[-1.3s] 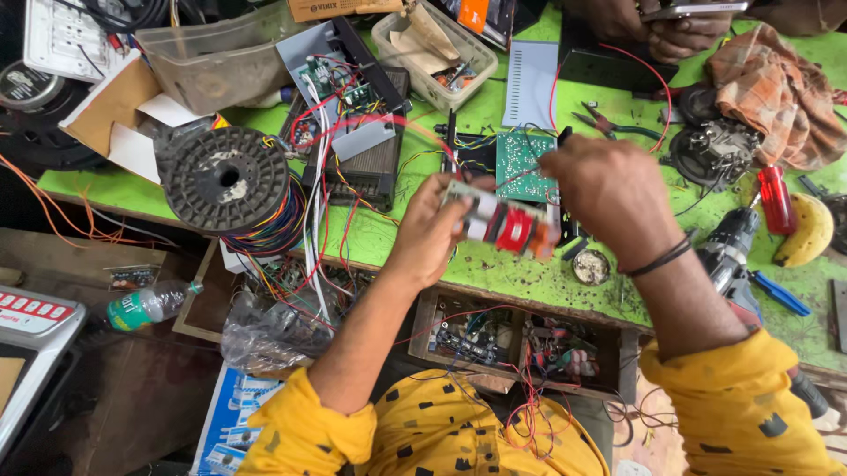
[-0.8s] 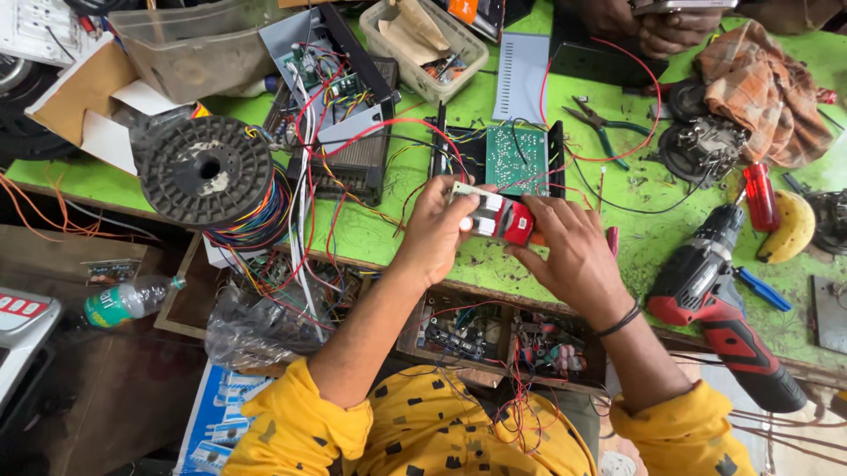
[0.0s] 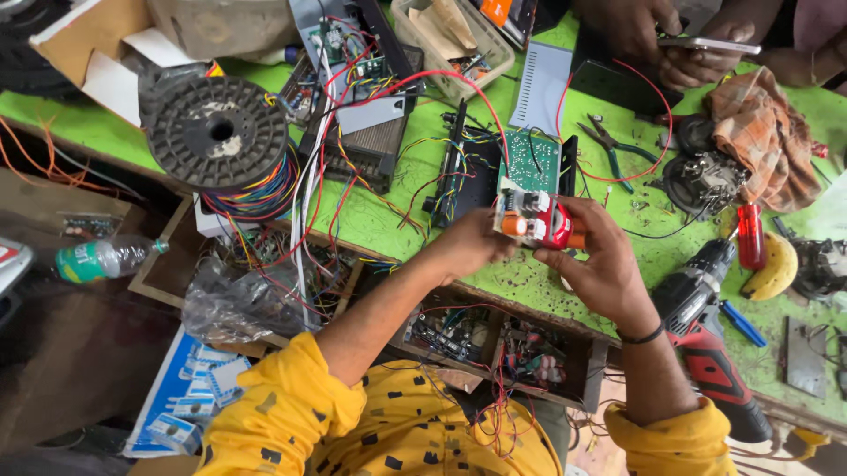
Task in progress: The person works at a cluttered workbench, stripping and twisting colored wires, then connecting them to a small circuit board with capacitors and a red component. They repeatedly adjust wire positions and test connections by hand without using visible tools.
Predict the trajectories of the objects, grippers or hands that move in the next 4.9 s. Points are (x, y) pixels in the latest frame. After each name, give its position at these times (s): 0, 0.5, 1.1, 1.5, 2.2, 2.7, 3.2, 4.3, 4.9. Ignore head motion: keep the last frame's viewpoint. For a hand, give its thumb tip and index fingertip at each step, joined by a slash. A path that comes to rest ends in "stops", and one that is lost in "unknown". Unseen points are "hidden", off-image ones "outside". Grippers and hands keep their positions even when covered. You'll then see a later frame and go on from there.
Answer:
small circuit board with red transformer and capacitors: (537, 221) (505, 263) (511, 241) (514, 236) (492, 228) (484, 218) (492, 219) (495, 222) (501, 225)
red power wire: (443, 73) (443, 73) (443, 73) (438, 138) (401, 162) (395, 182) stops
left hand: (530, 236)/(540, 230) (503, 194)/(525, 194) (457, 170)/(508, 198) (514, 209)/(503, 208) (502, 181)/(504, 176) (461, 225)/(449, 152) (431, 236)/(439, 192) (463, 240)/(463, 214) (466, 242)/(467, 211)
right hand: (535, 259)/(554, 202) (530, 277)/(527, 232) (538, 264)/(544, 219) (523, 265)/(540, 218) (516, 255)/(518, 204) (516, 240)/(514, 196) (513, 245)/(520, 199) (514, 248)/(519, 212) (519, 246)/(523, 223)

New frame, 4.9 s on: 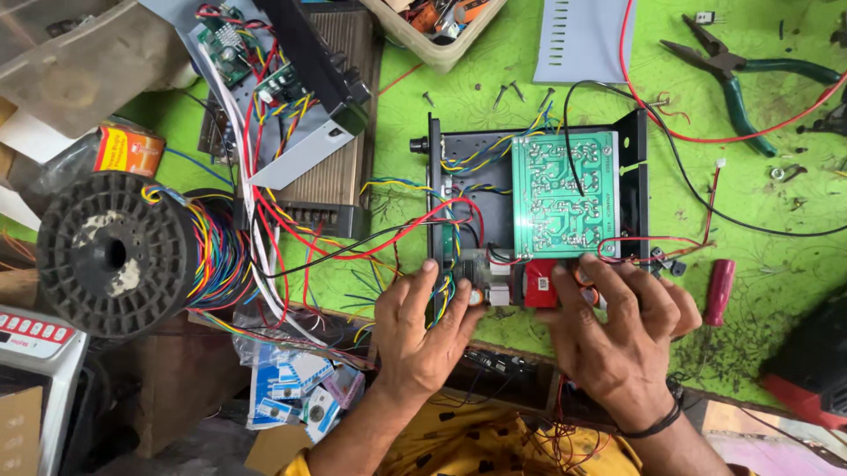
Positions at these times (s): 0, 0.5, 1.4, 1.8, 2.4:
small circuit board with red transformer and capacitors: (524, 282) (528, 279) (501, 293) (500, 281) (496, 284)
black metal chassis with green circuit board: (535, 212) (537, 213) (538, 186) (548, 175) (539, 181)
left hand: (476, 308)/(465, 282) (471, 307)/(461, 296) (434, 292)/(412, 281) (434, 273)/(403, 254) (435, 272)/(389, 248)
right hand: (558, 304)/(558, 277) (548, 302)/(563, 275) (537, 297)/(563, 267) (547, 284)/(580, 258) (548, 289)/(577, 263)

